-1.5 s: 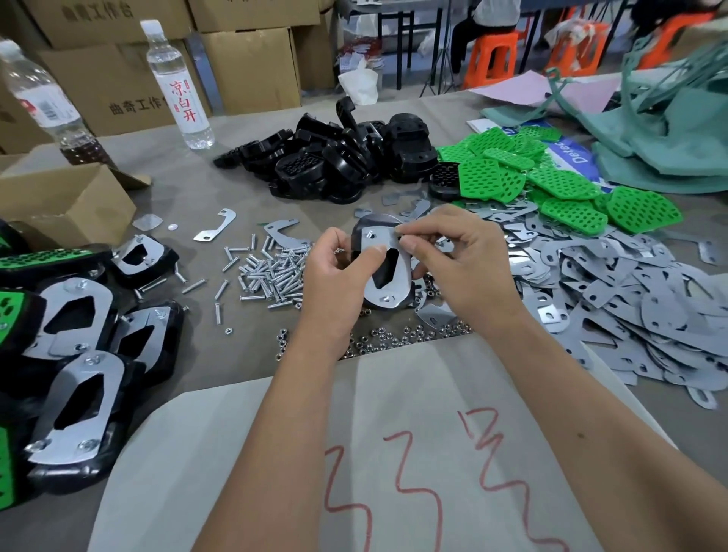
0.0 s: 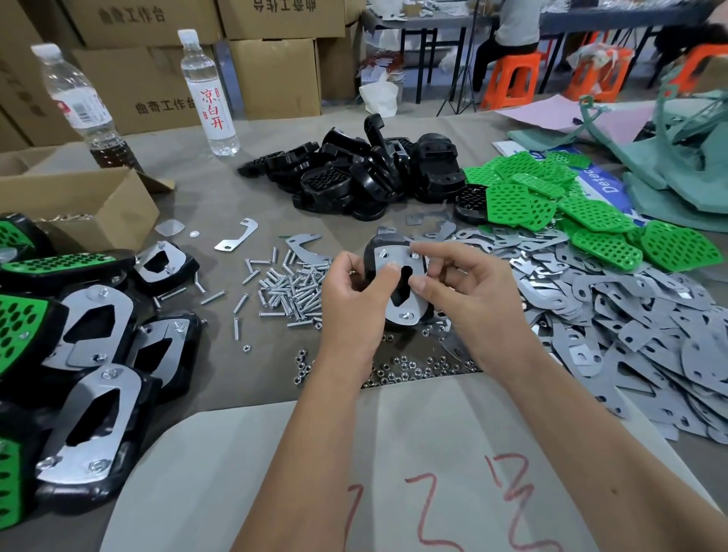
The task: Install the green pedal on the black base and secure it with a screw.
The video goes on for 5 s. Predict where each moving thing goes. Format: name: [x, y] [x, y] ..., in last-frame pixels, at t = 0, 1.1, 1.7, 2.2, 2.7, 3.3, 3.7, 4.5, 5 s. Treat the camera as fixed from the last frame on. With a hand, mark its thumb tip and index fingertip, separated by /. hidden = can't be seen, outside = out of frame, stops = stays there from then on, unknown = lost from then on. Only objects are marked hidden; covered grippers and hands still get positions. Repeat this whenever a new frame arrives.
black pedal base with metal plate and green insert: [398, 280] [409, 287] [386, 280] [367, 279] [364, 275] [337, 269] [395, 284] [409, 312] [405, 321]
left hand: [399, 263]/[379, 277] [410, 271]/[386, 283] [387, 259]/[361, 280] [369, 266]/[345, 279] [358, 258]/[339, 280] [321, 250]/[314, 275] [390, 267]/[386, 272] [413, 284]/[411, 290] [412, 289]/[410, 299]
right hand: [410, 281]/[416, 251] [427, 266]/[432, 262] [391, 239]/[416, 262] [379, 247]/[398, 257] [379, 243]/[409, 288] [385, 324]/[388, 326] [429, 262]/[423, 259] [412, 279]/[412, 268] [422, 289]/[416, 279]

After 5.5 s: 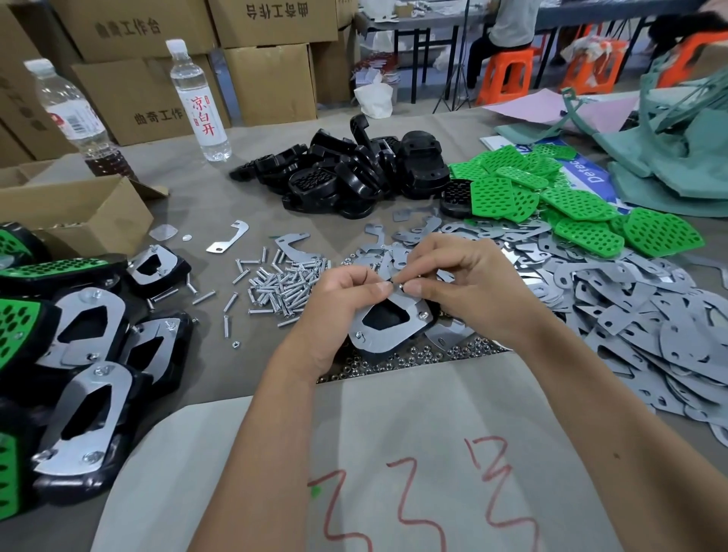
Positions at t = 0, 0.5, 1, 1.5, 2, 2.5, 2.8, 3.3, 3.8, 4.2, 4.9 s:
black pedal base with metal plate and green insert: [387, 319] [386, 318] [404, 296] [397, 322] [389, 318] [392, 326] [390, 324] [393, 321] [392, 319] [385, 297] [382, 294]
small steel nut: [396, 285] [394, 282] [407, 262] [405, 286] [396, 279] [403, 290] [400, 289] [400, 280] [404, 281] hidden hidden
left hand: [394, 289]/[392, 300] [394, 288]/[390, 298] [403, 274]/[387, 290] [402, 287]/[386, 298] [392, 283]/[377, 294] [394, 292]/[385, 303] [393, 290]/[386, 302] [395, 286]/[388, 299] [395, 285]/[391, 300] [383, 272]/[385, 288] [380, 267]/[380, 280]
right hand: [405, 291]/[398, 281] [402, 290]/[400, 279] [416, 265]/[411, 251] [402, 292]/[415, 282] [404, 282]/[396, 272] [404, 294]/[407, 284] [402, 293]/[399, 283] [400, 288]/[406, 279] [395, 295]/[419, 290] [401, 290]/[411, 281] [391, 289]/[397, 267]

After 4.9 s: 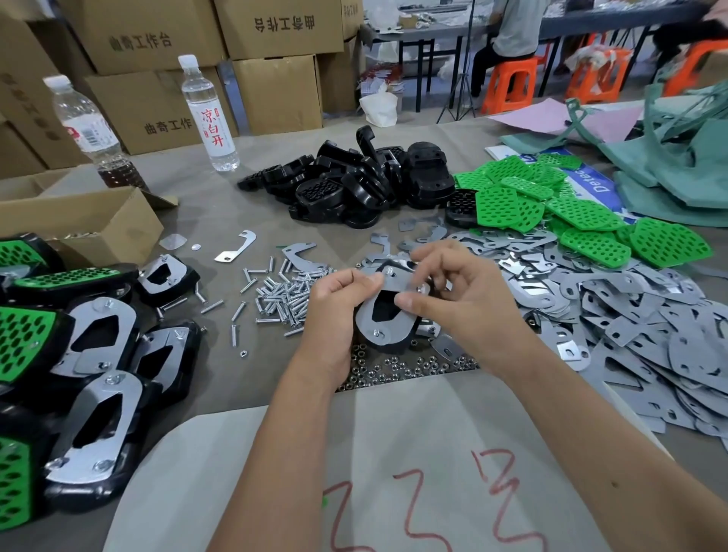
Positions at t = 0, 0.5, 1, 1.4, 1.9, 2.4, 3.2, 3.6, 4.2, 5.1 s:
black pedal base with metal plate and green insert: [388, 305] [325, 259] [330, 256] [342, 261] [369, 275] [372, 275] stops
left hand: [385, 278]/[386, 291] [303, 252]/[316, 248] [336, 267]/[320, 255] [349, 276]/[344, 265] [375, 289]/[372, 275] [374, 288]/[373, 275] [376, 287]/[373, 278] stops
right hand: [397, 300]/[403, 278] [376, 313]/[392, 318] [360, 369]/[363, 359] [383, 301]/[388, 303] [385, 306]/[392, 297] [392, 304]/[395, 292] [396, 305]/[396, 293] [392, 307]/[395, 296] [400, 303]/[399, 296] [400, 307]/[398, 300]

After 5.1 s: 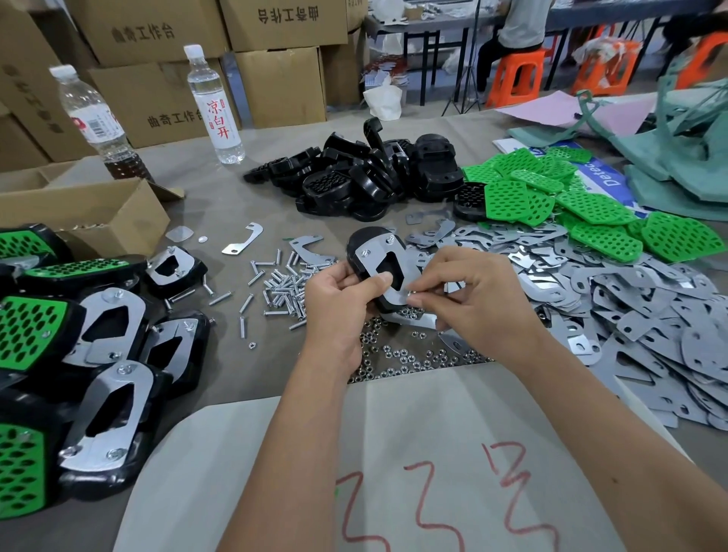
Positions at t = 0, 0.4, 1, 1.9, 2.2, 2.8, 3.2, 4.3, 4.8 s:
left hand: [389, 283]/[384, 265] [390, 282]/[385, 266] [406, 277]/[389, 250] [401, 282]/[390, 266] [401, 283]/[389, 266] [398, 279]/[382, 263] [399, 280]/[381, 264] stops
right hand: [409, 299]/[409, 292] [402, 300]/[419, 293] [417, 283]/[413, 270] [411, 291]/[418, 281] [420, 286]/[413, 277] [430, 274]/[425, 266] [419, 281]/[412, 276] [419, 287]/[417, 281] [416, 284]/[421, 285]

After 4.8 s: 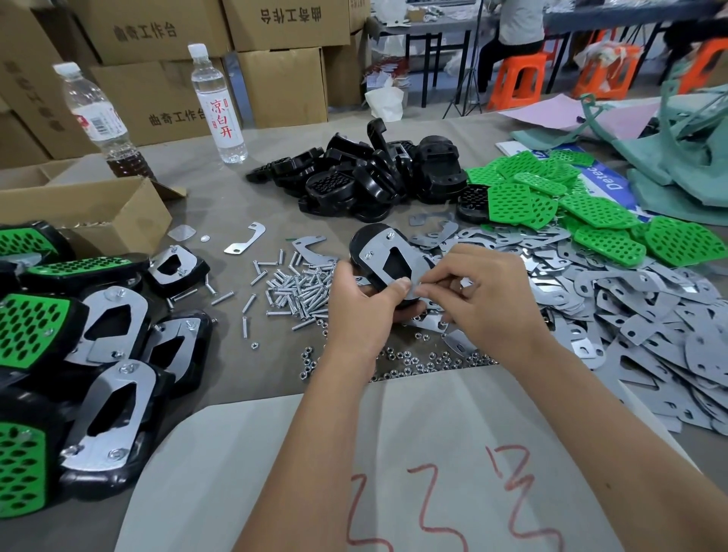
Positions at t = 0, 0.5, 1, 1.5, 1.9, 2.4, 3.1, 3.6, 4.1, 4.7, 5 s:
black pedal base with metal plate and green insert: [390, 262] [390, 264] [390, 264] [391, 263] [385, 263] [349, 252] [387, 260] [389, 260] [385, 262] [370, 259] [370, 260]
left hand: [406, 284]/[385, 270] [403, 284]/[388, 268] [402, 286]/[388, 270] [404, 285]/[389, 270] [400, 280]/[383, 265] [371, 266]/[347, 257] [403, 281]/[382, 265] [403, 283]/[387, 266] [403, 283]/[384, 267] [388, 272]/[376, 261] [387, 273]/[372, 262]
right hand: [419, 286]/[425, 287] [420, 287]/[417, 284] [418, 289]/[416, 285] [413, 288]/[431, 289] [420, 284]/[414, 275] [413, 339]/[417, 336] [423, 283]/[419, 283] [411, 285]/[420, 287] [421, 286]/[416, 287] [423, 273]/[440, 295] [434, 258]/[446, 306]

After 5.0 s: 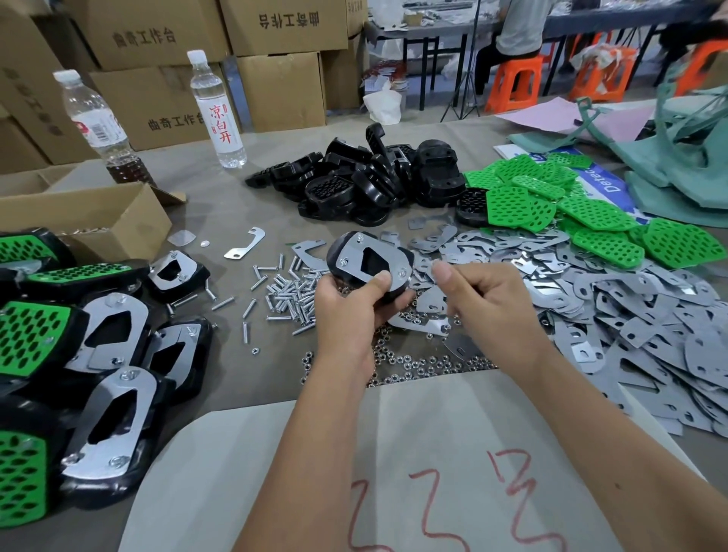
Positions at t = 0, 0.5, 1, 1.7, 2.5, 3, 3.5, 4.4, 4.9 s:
black pedal base with metal plate and green insert: [370, 264] [380, 269] [391, 271] [422, 299] [442, 292] [432, 283] [433, 291] [395, 265] [0, 279]
left hand: [387, 277]/[372, 267] [400, 279]/[381, 263] [401, 269]/[390, 270] [423, 280]/[409, 290] [446, 265]/[435, 283] [442, 272]/[420, 254] [426, 267]/[426, 274] [391, 249]/[365, 222] outside
right hand: [434, 262]/[447, 310] [416, 279]/[426, 283] [418, 271]/[444, 301] [437, 256]/[453, 285] [460, 239]/[448, 282] [448, 253]/[445, 271] [451, 251]/[442, 256] [422, 258]/[406, 245] [42, 298]/[7, 252]

